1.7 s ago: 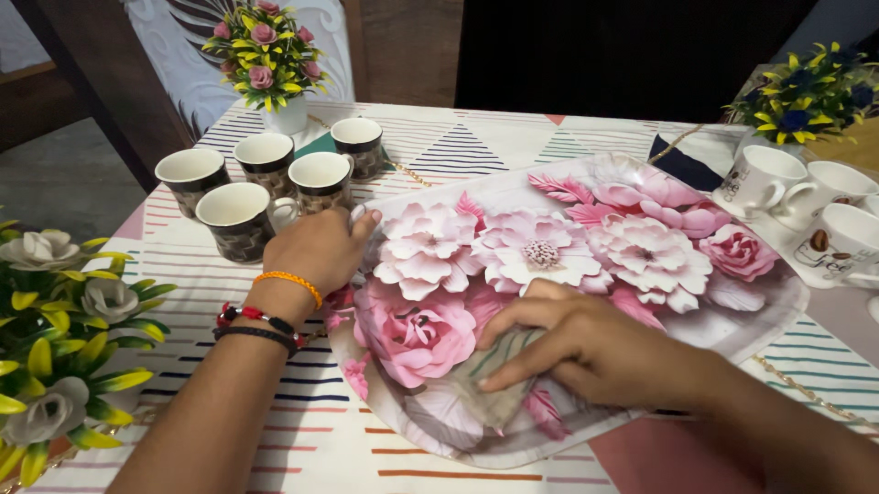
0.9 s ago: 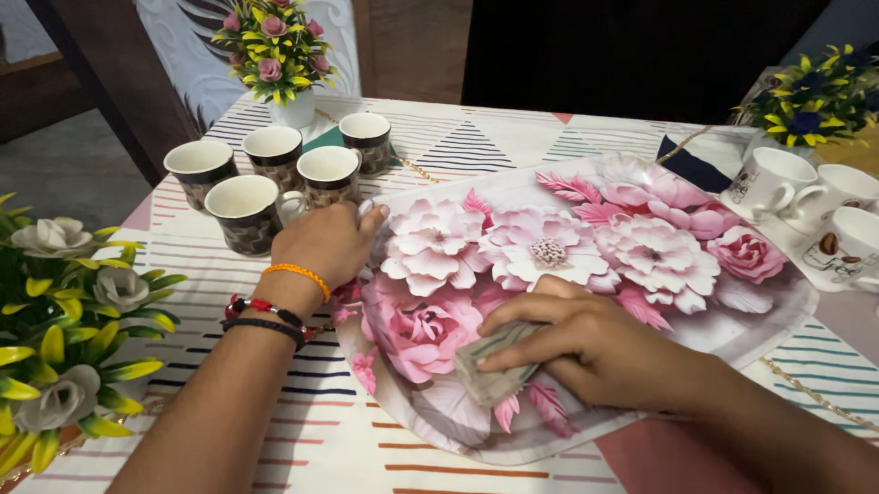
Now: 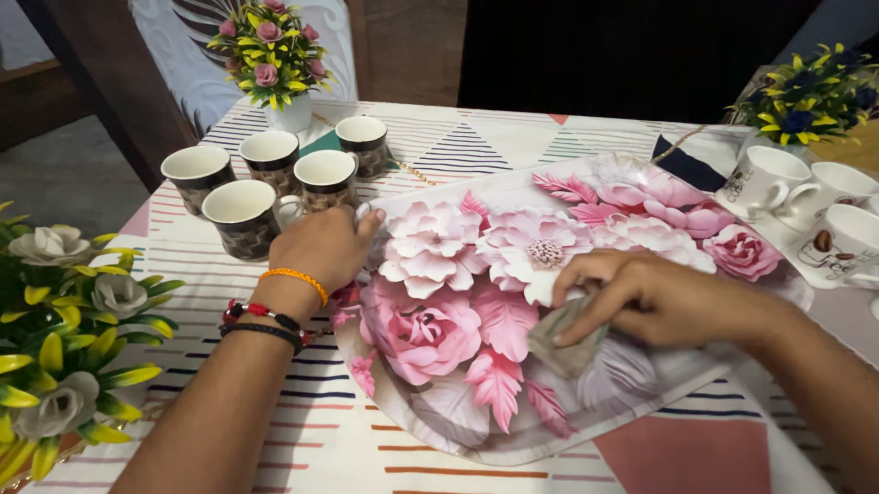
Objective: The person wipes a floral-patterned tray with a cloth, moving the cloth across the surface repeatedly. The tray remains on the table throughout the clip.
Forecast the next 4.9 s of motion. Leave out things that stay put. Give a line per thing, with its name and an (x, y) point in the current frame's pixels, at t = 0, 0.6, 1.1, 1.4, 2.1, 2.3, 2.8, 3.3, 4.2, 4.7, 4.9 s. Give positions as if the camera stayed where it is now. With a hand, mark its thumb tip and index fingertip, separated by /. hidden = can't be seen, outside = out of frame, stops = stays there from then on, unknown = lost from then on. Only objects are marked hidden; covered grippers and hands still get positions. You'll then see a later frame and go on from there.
folded grey-beige cloth: (567, 339) (523, 340) (497, 326) (562, 315) (559, 304) (511, 287) (499, 263) (491, 265) (466, 345) (480, 279) (451, 369)
right hand: (606, 332)/(549, 346) (576, 336)/(508, 347) (555, 336)/(488, 327) (613, 314)/(545, 317) (602, 308)/(541, 303) (560, 295)/(513, 276) (545, 300)/(497, 257) (527, 292)/(482, 260) (515, 352)/(475, 358) (521, 306)/(481, 287) (508, 368)/(466, 368)

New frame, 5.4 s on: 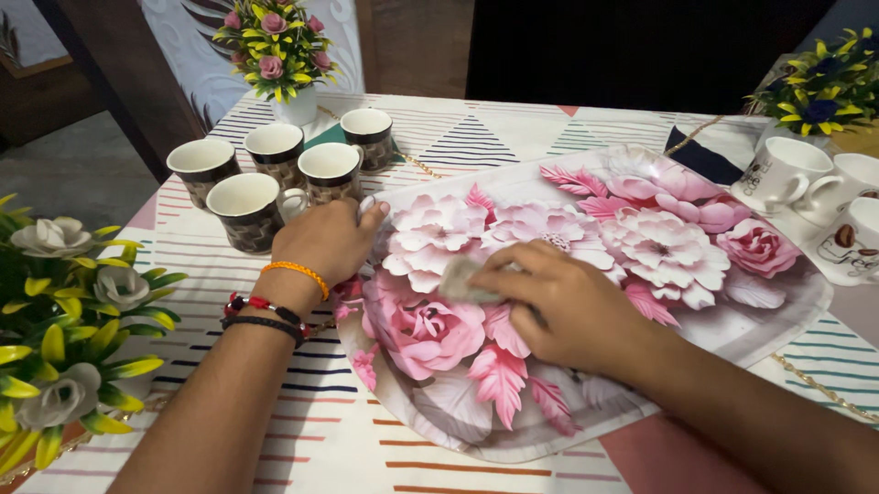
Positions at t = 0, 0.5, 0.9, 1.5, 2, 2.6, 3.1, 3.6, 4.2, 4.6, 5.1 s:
folded grey-beige cloth: (468, 281) (462, 288) (444, 309) (453, 376) (448, 378) (439, 376) (449, 384) (389, 323) (358, 295) (388, 359) (438, 394)
left hand: (384, 207)/(355, 229) (385, 208)/(356, 231) (385, 208)/(355, 232) (385, 209)/(357, 231) (384, 208)/(356, 231) (385, 209)/(357, 231) (369, 205)/(360, 227) (361, 209)/(357, 226) (346, 202)/(347, 230) stops
right hand: (522, 307)/(478, 286) (514, 308)/(470, 291) (504, 329)/(456, 316) (507, 362)/(480, 374) (497, 367)/(466, 373) (503, 366)/(463, 379) (503, 375)/(461, 389) (445, 341)/(397, 327) (419, 308)/(346, 304) (443, 375)/(369, 383) (501, 406)/(431, 417)

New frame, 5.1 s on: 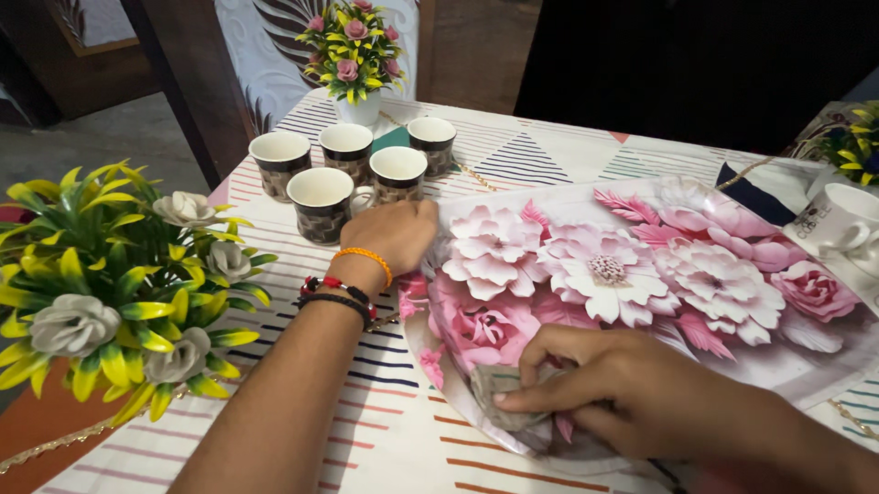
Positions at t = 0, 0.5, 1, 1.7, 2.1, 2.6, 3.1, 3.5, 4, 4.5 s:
folded grey-beige cloth: (504, 395) (461, 329) (444, 285) (455, 293) (492, 373) (483, 349) (460, 277) (493, 334) (513, 349) (527, 282)
right hand: (564, 414)/(499, 416) (498, 352)/(448, 336) (485, 302)/(437, 289) (496, 309)/(445, 300) (551, 383)/(480, 393) (527, 355)/(464, 358) (504, 287)/(451, 277) (546, 346)/(484, 342) (559, 351)/(508, 351) (574, 318)/(515, 276)

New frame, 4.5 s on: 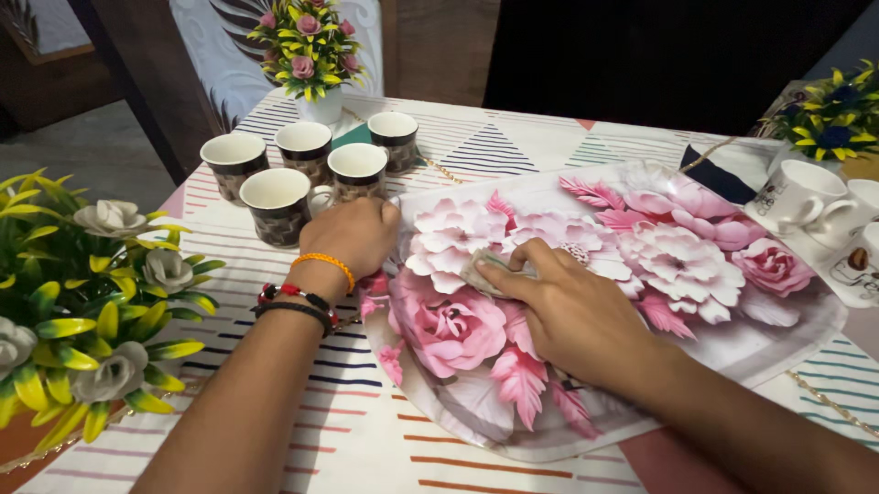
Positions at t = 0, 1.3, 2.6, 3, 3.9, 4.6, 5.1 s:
folded grey-beige cloth: (488, 273) (567, 318) (459, 301) (492, 258) (472, 286) (520, 247) (456, 299)
right hand: (536, 307)/(476, 268) (617, 312)/(550, 331) (523, 348)/(458, 308) (547, 300)/(489, 255) (522, 330)/(472, 293) (566, 295)/(521, 248) (522, 342)/(465, 310)

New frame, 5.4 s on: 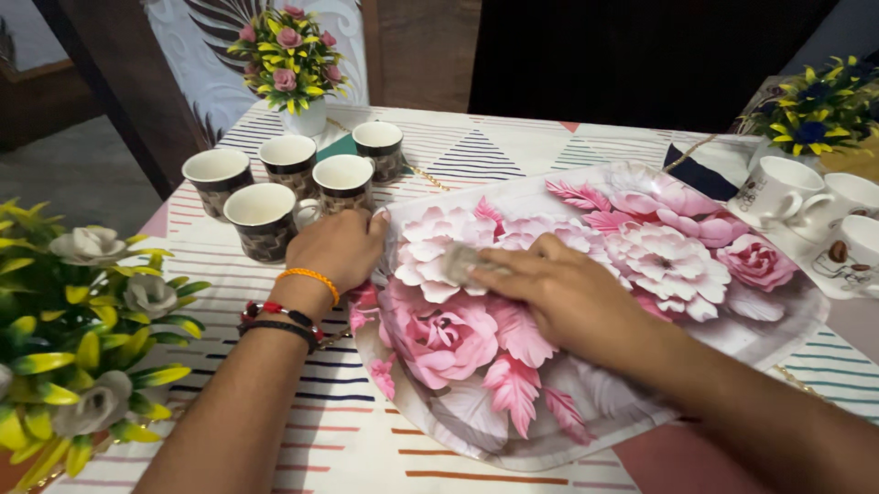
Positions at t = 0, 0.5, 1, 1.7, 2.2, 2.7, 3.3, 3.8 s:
folded grey-beige cloth: (466, 266) (426, 268) (403, 263) (540, 186) (622, 171) (680, 205) (754, 326) (496, 410)
right hand: (520, 297)/(468, 271) (475, 304)/(434, 280) (448, 282)/(394, 264) (574, 206)/(538, 190) (643, 187)/(623, 175) (704, 226)/(684, 215) (808, 347)/(749, 337) (561, 464)/(522, 426)

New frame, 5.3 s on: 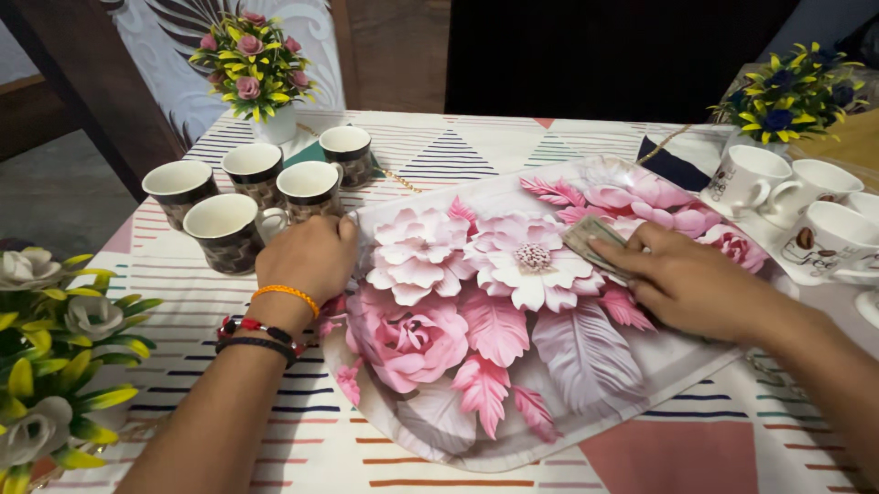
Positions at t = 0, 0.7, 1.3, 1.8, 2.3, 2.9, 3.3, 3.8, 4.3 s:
folded grey-beige cloth: (595, 243) (652, 219) (568, 337) (609, 230) (524, 324) (569, 249) (525, 283) (560, 237) (571, 219)
left hand: (347, 218)/(341, 241) (349, 219)/(342, 243) (350, 220)/(341, 244) (349, 219)/(340, 245) (347, 217)/(341, 242) (355, 226)/(346, 244) (366, 228)/(338, 243) (371, 224)/(339, 248) (373, 224)/(338, 247)
right hand: (630, 289)/(585, 240) (670, 262)/(649, 216) (653, 339)/(588, 351) (642, 278)/(605, 233) (618, 339)/(551, 343) (623, 299)/(571, 258) (603, 316)/(538, 306) (615, 290)/(575, 258) (630, 263)/(589, 239)

